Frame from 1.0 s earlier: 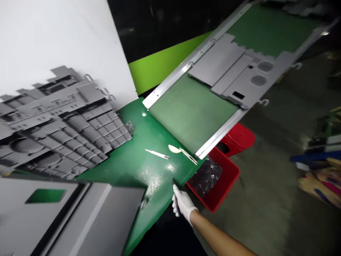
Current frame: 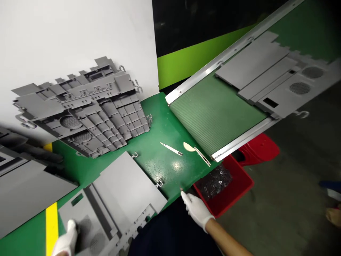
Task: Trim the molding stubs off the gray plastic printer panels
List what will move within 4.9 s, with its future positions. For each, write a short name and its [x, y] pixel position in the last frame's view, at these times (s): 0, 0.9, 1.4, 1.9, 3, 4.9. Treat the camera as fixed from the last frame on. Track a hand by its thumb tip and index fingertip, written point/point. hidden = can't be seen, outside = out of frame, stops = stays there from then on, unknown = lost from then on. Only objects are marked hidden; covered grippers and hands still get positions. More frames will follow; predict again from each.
gray plastic printer panel: hidden [116, 206] [116, 206] [116, 206] [116, 206] [113, 212]
red and black cutting pliers: [185, 195] [164, 193] [163, 191] [163, 188] hidden [144, 164]
right hand: [183, 192]/[186, 206] [163, 194]/[169, 199] [162, 192]/[169, 197] [162, 191]/[168, 193] [179, 187]/[177, 200] [141, 165]/[150, 168]

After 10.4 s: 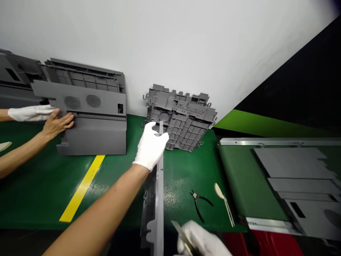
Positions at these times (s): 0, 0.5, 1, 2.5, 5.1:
gray plastic printer panel: [155, 199] [150, 183] [152, 183] [155, 184] [148, 194]
slim metal trimming knife: hidden [166, 144] [164, 138] [165, 142] [192, 187]
left hand: [167, 134]/[157, 122] [164, 116]/[166, 129] [165, 117]/[165, 130] [168, 119]/[167, 130] [102, 168]/[111, 172]

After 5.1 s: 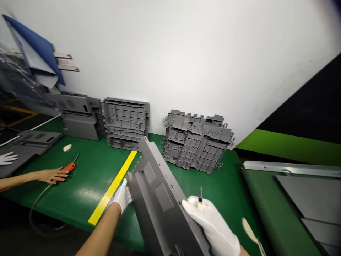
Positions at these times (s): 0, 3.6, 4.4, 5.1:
gray plastic printer panel: [163, 206] [148, 209] [141, 207] [141, 209]
slim metal trimming knife: [200, 199] hidden [132, 159] [132, 159]
left hand: [127, 177]/[133, 183] [144, 144]/[142, 148] [134, 143]/[131, 153] [134, 144]/[131, 153]

